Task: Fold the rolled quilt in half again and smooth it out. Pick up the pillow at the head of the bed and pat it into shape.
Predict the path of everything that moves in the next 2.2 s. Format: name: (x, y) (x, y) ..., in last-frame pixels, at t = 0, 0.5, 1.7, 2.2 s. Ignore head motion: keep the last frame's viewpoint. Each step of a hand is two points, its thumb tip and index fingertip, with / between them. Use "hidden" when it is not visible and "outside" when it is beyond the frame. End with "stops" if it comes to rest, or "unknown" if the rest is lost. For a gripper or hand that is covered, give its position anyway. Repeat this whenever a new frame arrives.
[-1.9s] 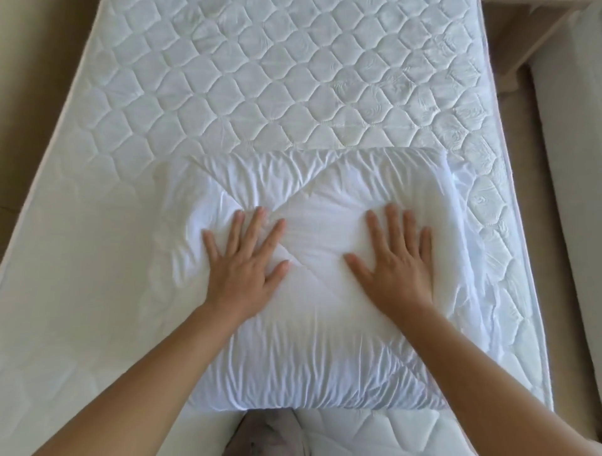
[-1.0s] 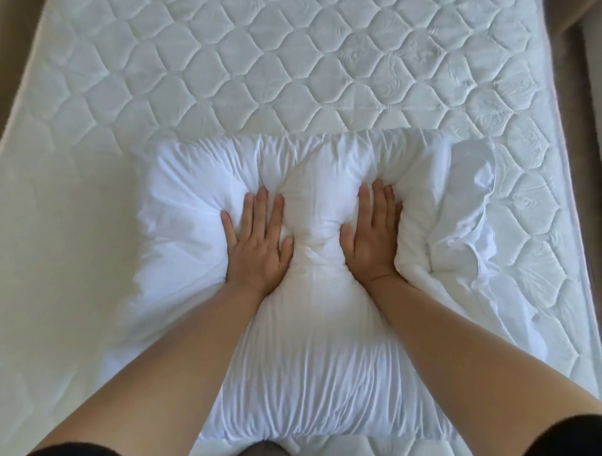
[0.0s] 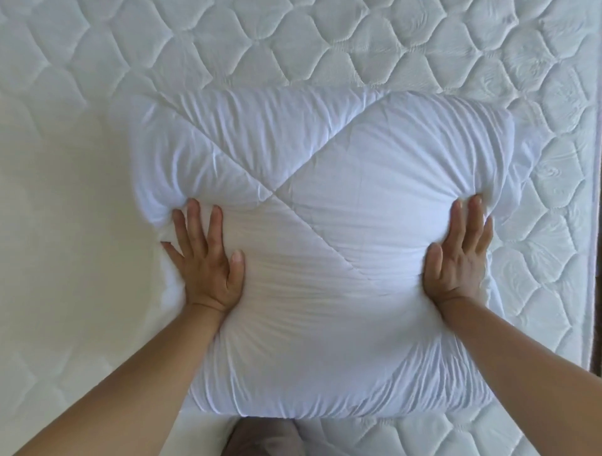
folded white quilt: (327, 254) (329, 271) (284, 214) (284, 214)
left hand: (235, 246)/(211, 204) (230, 255)/(209, 212) outside outside
right hand: (436, 239)/(460, 202) (434, 241)/(459, 200) outside outside

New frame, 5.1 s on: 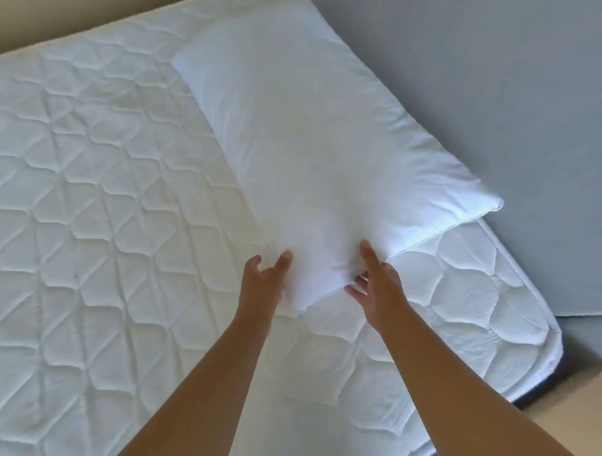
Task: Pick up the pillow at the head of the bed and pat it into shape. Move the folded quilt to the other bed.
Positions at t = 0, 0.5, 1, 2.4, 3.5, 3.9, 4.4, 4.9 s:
white pillow: (320, 150) (347, 183) outside hidden hidden hidden hidden hidden
left hand: (292, 247)/(263, 255) (346, 250)/(337, 254) (313, 284)/(314, 289) outside unknown
right hand: (357, 240)/(356, 257) (396, 252)/(390, 252) outside outside unknown

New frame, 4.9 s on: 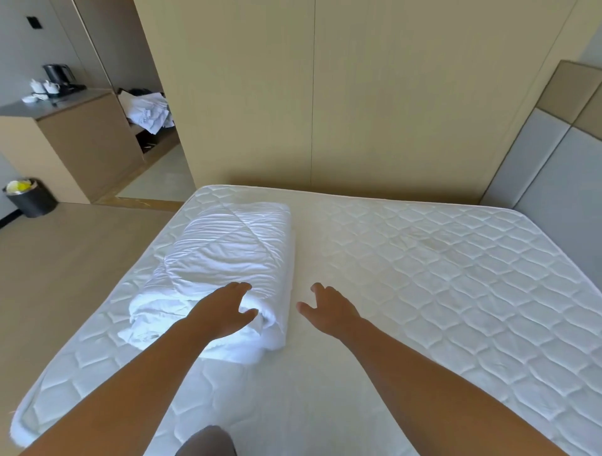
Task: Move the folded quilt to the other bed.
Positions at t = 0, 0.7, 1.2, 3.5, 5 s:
folded white quilt: (224, 273) (224, 273) (230, 272) (412, 347) outside
left hand: (256, 307)/(251, 281) (216, 244)/(210, 233) (197, 253)/(184, 258) unknown
right hand: (298, 302)/(314, 290) (248, 241)/(275, 237) (258, 259)/(292, 265) (563, 369)/(554, 369) outside

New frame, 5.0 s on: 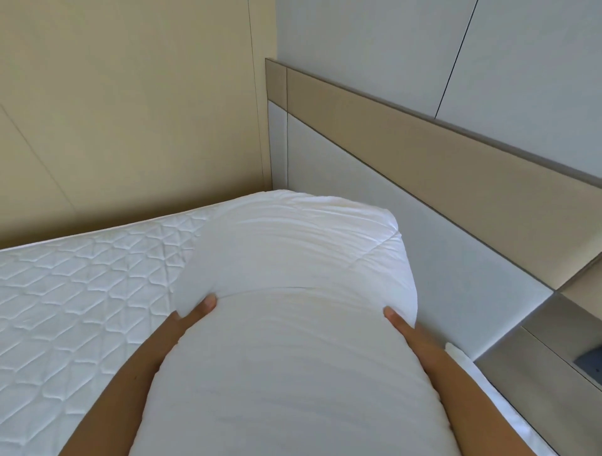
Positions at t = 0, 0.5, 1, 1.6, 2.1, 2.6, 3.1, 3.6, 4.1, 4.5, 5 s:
folded white quilt: (296, 324) (320, 296) (323, 269) (316, 303) (311, 306) (300, 314) (307, 310) (301, 307) (313, 305) (324, 301) (314, 310)
right hand: (383, 305)/(385, 317) (402, 237)/(398, 247) (351, 197)/(354, 199) (345, 229)/(359, 224) (345, 259)/(360, 247) (344, 266)/(354, 259) (349, 266)/(358, 256) (362, 272)/(380, 267) (317, 250)/(336, 239) (306, 284)/(324, 265) (310, 278)/(326, 264)

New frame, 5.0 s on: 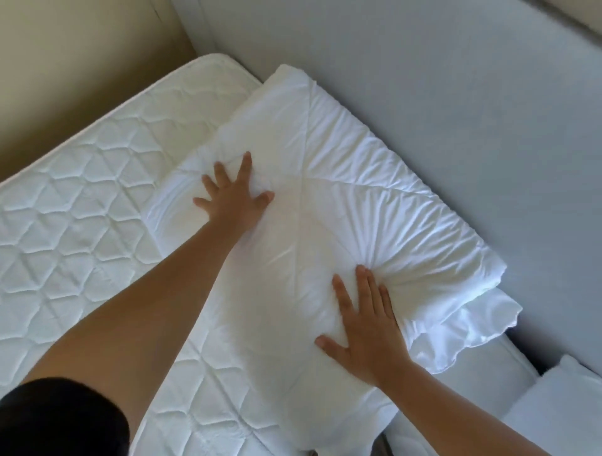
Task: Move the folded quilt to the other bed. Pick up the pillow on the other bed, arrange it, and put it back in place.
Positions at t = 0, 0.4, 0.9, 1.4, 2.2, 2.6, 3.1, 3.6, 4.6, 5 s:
folded white quilt: (315, 259) (301, 255) (288, 242) (285, 198) stops
white pillow: (560, 414) (560, 414) (560, 414) (560, 414) (560, 414) (560, 414) outside outside outside (521, 425)
left hand: (274, 191)/(249, 155) (349, 199)/(331, 144) (375, 278)/(361, 219) outside outside outside outside outside unknown
right hand: (317, 334)/(339, 277) (370, 299)/(412, 249) (432, 327)/(445, 286) outside outside outside outside outside unknown

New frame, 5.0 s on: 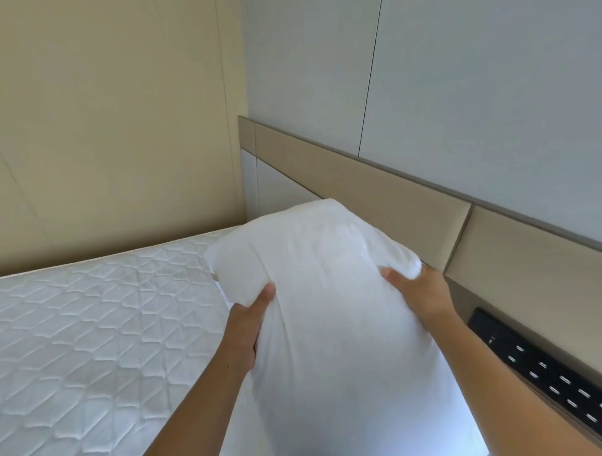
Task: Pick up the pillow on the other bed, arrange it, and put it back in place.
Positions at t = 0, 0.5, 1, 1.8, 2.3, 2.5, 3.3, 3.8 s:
white pillow: (348, 338) (324, 297) (302, 258) (300, 292) (291, 300) (289, 305) stops
left hand: (277, 281)/(272, 289) (272, 226)/(264, 239) (256, 192)/(252, 201) (261, 222)/(254, 218) (290, 217)/(284, 212) (287, 227)/(281, 220) (287, 240)/(282, 231) (291, 243)/(285, 232)
right hand: (382, 268)/(398, 277) (354, 219)/(365, 223) (311, 191)/(320, 195) (299, 227)/(311, 222) (303, 245)/(317, 240) (303, 252)/(317, 245) (306, 262)/(323, 258) (310, 263)/(326, 261)

